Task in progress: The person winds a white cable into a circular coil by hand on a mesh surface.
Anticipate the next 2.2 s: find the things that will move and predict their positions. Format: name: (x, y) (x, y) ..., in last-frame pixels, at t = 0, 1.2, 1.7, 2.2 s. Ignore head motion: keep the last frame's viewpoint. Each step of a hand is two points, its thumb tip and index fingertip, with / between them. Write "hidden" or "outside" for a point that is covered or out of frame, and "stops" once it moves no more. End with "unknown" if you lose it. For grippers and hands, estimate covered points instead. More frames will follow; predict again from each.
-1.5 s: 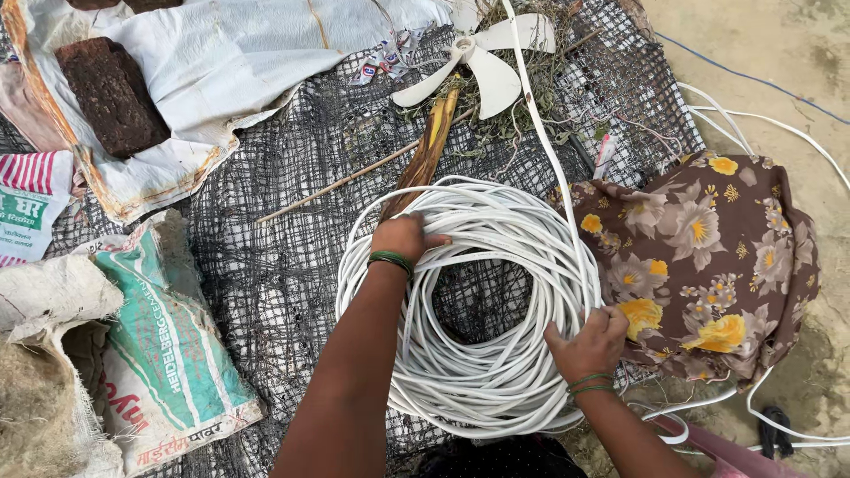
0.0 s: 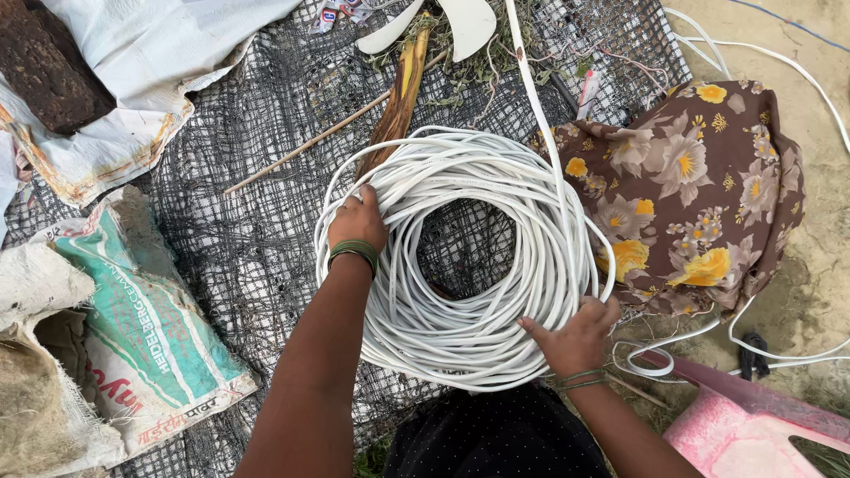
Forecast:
left hand: (375, 217)/(360, 189) (531, 204)/(505, 162) (469, 99)/(437, 66) (378, 124)/(334, 138)
right hand: (525, 326)/(589, 306) (512, 267)/(566, 205) (511, 234)/(546, 173) (514, 228)/(549, 175)

